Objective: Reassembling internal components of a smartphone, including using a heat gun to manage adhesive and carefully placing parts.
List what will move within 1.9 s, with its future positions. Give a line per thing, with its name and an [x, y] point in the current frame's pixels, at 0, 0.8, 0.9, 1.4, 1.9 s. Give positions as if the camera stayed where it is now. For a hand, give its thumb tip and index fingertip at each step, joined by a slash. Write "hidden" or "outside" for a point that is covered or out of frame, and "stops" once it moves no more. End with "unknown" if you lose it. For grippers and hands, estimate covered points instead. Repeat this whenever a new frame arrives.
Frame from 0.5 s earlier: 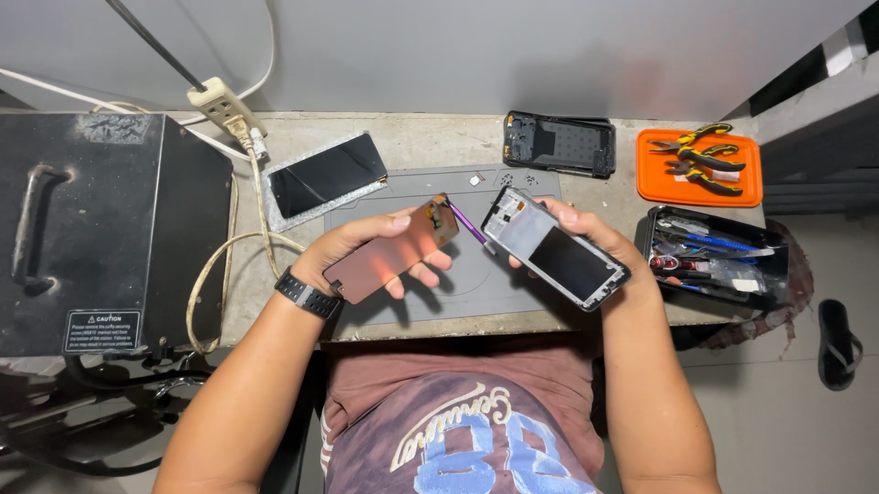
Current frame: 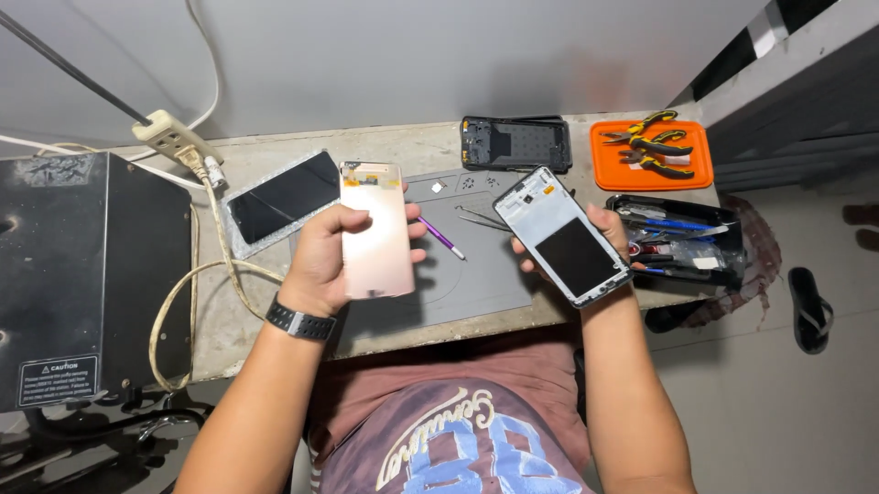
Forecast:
copper-backed phone display panel: [375, 231] [464, 177] [465, 167] [482, 138] [494, 150]
open smartphone frame with battery: [562, 236] [572, 228] [573, 226] [580, 215] [600, 209]
left hand: [364, 219]/[405, 190] [453, 177]/[438, 164] [454, 169]/[434, 165] [473, 153]/[464, 148] [489, 161]/[475, 161]
right hand: [586, 203]/[536, 197] [584, 209]/[567, 179] [585, 207]/[568, 175] [596, 199]/[577, 167] [621, 187]/[602, 161]

